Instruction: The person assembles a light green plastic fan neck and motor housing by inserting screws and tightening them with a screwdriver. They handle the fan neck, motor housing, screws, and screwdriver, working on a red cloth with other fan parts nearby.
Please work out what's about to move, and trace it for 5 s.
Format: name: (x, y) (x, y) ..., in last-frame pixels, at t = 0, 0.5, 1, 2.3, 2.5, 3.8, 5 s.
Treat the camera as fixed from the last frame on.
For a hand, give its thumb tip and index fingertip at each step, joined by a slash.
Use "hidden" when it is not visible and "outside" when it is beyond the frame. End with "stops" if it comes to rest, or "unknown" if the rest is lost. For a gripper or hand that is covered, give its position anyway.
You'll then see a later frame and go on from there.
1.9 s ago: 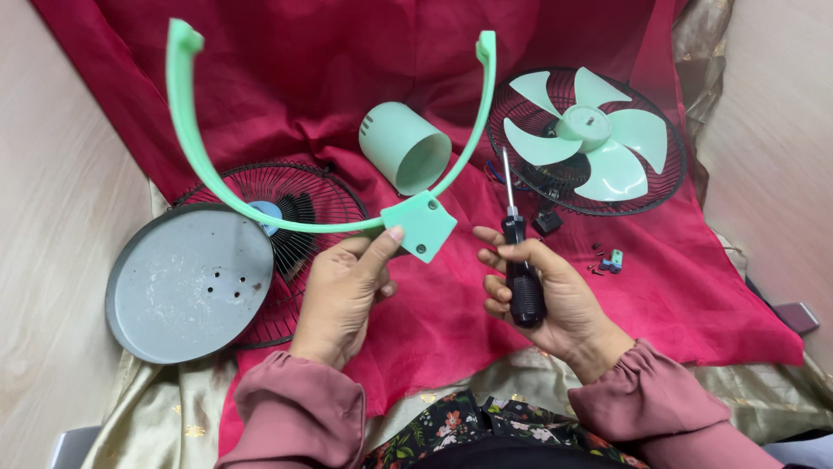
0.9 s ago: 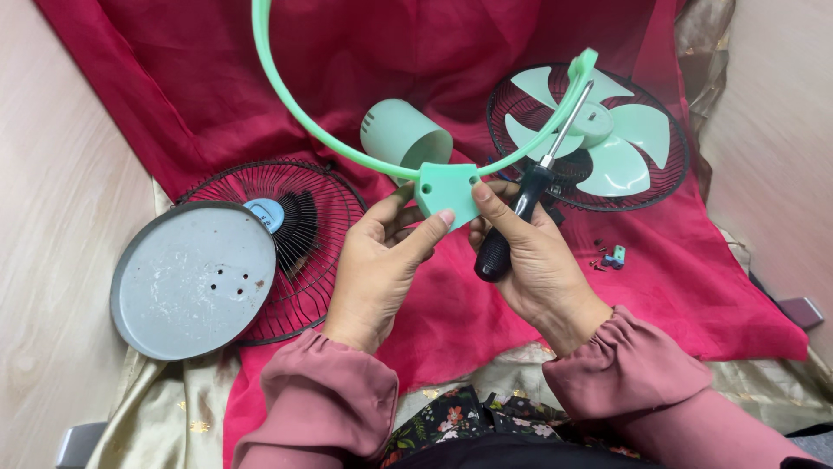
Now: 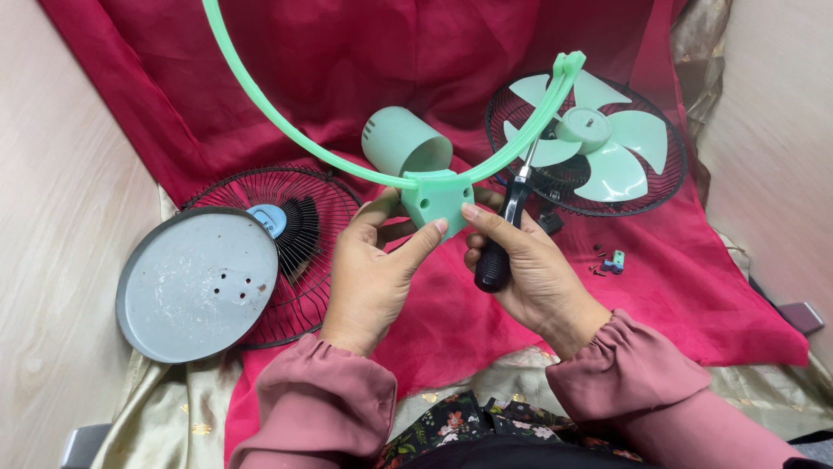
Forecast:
green U-shaped fan neck: (436, 199) (382, 235) (404, 246) (414, 238) stops
black-handled screwdriver: (513, 208) (492, 253) (519, 231) (483, 302) (483, 302) hidden hidden
small silver screw: hidden hidden hidden hidden hidden (412, 216) (406, 245)
left hand: (444, 225)/(427, 191) (382, 250)/(375, 230) (404, 263)/(395, 239) (410, 255)/(407, 234) (411, 255)/(407, 235) (411, 257)/(411, 241) (415, 264)/(412, 248)
right hand: (476, 211)/(470, 195) (496, 287)/(502, 260) (520, 253)/(531, 232) (515, 256)/(508, 244) (514, 256)/(510, 246) (422, 219)/(428, 212) (417, 253)/(415, 239)

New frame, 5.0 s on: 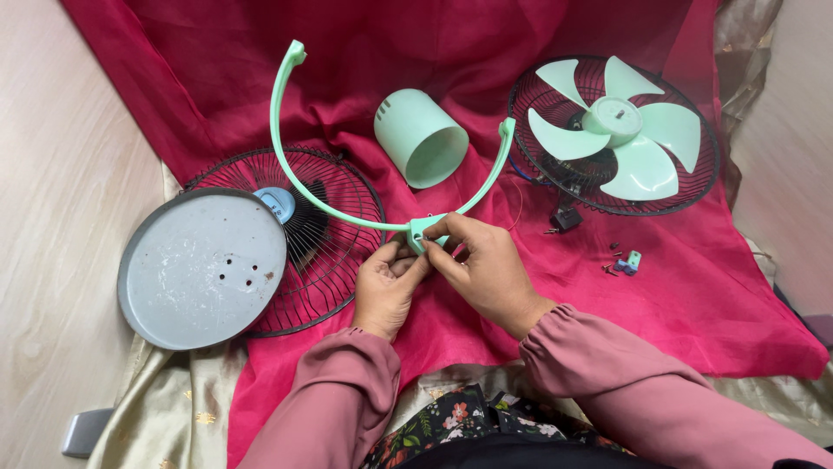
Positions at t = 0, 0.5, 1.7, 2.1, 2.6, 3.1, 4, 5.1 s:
right hand: (431, 246)/(430, 232) (424, 248)/(422, 233) (420, 242)/(438, 235) (426, 246)/(430, 237) (429, 242)/(433, 238) (430, 243)/(439, 241) (431, 247)/(437, 245) (498, 282)/(502, 259)

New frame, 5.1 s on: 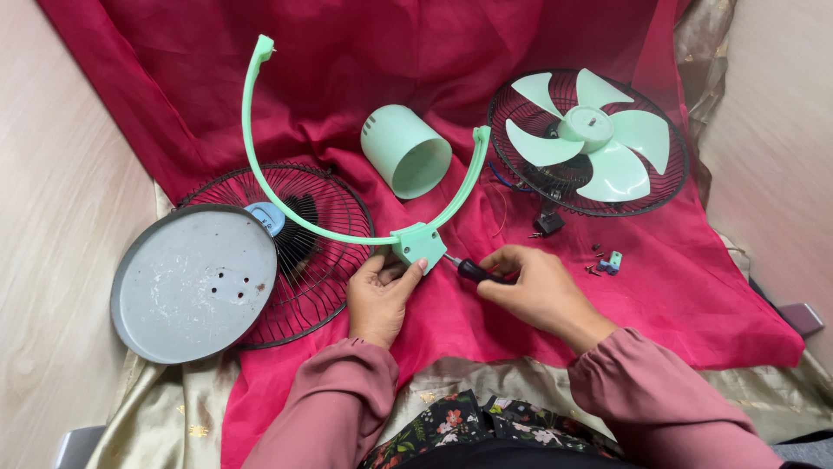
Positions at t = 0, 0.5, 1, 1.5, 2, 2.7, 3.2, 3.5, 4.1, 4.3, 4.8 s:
black-handled screwdriver: (479, 272) (526, 199) (505, 213) (486, 232) (478, 240) (467, 247) (478, 227) (484, 221) (490, 214) (485, 218) (479, 224)
right hand: (486, 289)/(489, 266) (529, 195)/(572, 154) (500, 223)/(548, 175) (479, 242)/(513, 200) (466, 255)/(497, 214) (457, 264)/(475, 198) (484, 230)/(499, 165) (501, 222)/(501, 159) (513, 210)/(525, 140) (501, 201)/(515, 137) (489, 209)/(501, 149)

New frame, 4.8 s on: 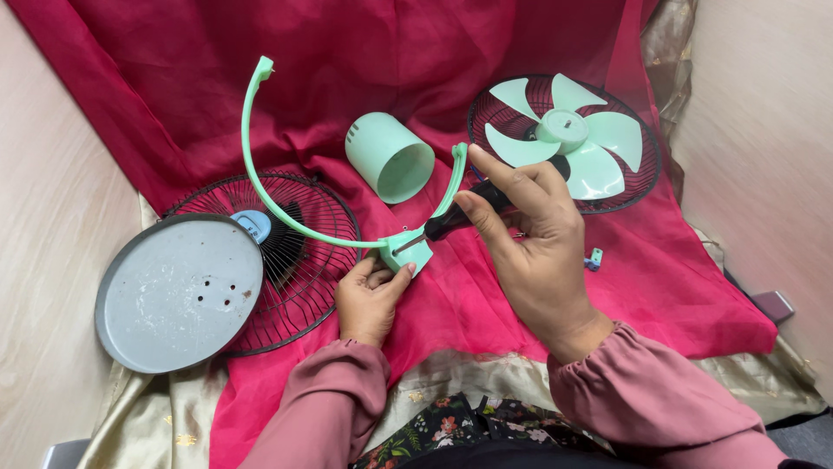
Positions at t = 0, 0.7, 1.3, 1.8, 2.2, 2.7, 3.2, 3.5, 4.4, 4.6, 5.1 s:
black-handled screwdriver: (456, 216) (460, 211) (448, 216) (445, 211) (448, 211) (452, 210) (448, 224) (447, 231) (456, 241) (459, 241) (450, 252)
left hand: (410, 268)/(400, 255) (409, 267)/(400, 253) (409, 266)/(399, 252) (408, 262)/(398, 248) (408, 262)/(399, 248) (409, 263)/(400, 248) (409, 265)/(399, 253) (408, 265)/(389, 244) (403, 261)/(384, 248) (404, 260)/(385, 250) (407, 259)/(383, 243)
right hand: (465, 201)/(475, 143) (476, 202)/(495, 130) (450, 222)/(460, 156) (453, 213)/(464, 140) (462, 213)/(475, 139) (464, 213)/(472, 138) (455, 217)/(460, 189) (439, 246)/(452, 185) (453, 252)/(467, 210) (464, 248)/(484, 205) (452, 268)/(475, 199)

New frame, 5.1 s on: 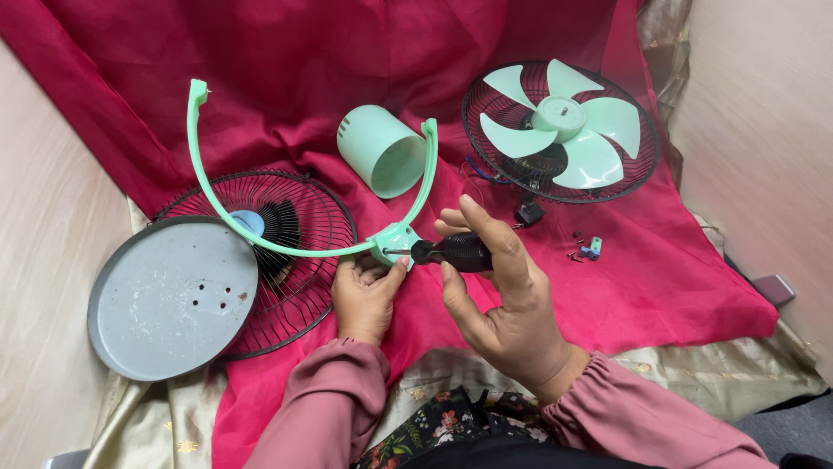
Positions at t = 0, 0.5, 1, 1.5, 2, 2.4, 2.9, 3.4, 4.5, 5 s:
green U-shaped fan neck: (393, 244) (395, 247) (364, 197) (299, 206) (298, 222) (305, 233) (316, 236) (314, 228) (344, 210) (343, 215)
black-handled screwdriver: (445, 251) (506, 228) (517, 224) (502, 231) (446, 262) (411, 255) (415, 260) stops
small metal nut: (399, 223) (399, 223) (399, 223) (399, 223) (399, 223) (399, 223) (401, 218) (403, 213) (374, 207) (374, 211)
left hand: (403, 259)/(379, 243) (404, 260)/(380, 244) (342, 216)/(359, 195) (305, 219)/(344, 173) (297, 236)/(339, 198) (306, 245)/(345, 204) (312, 244)/(329, 226) (314, 237)/(331, 219) (335, 220)/(354, 202) (336, 223)/(353, 205)
right hand: (447, 269)/(467, 198) (549, 216)/(579, 191) (575, 214)/(599, 203) (553, 217)/(576, 204) (474, 256)/(486, 248) (430, 255)/(428, 238) (405, 241)/(391, 231) (403, 217)/(404, 209) (386, 214)/(380, 201) (385, 217)/(379, 204)

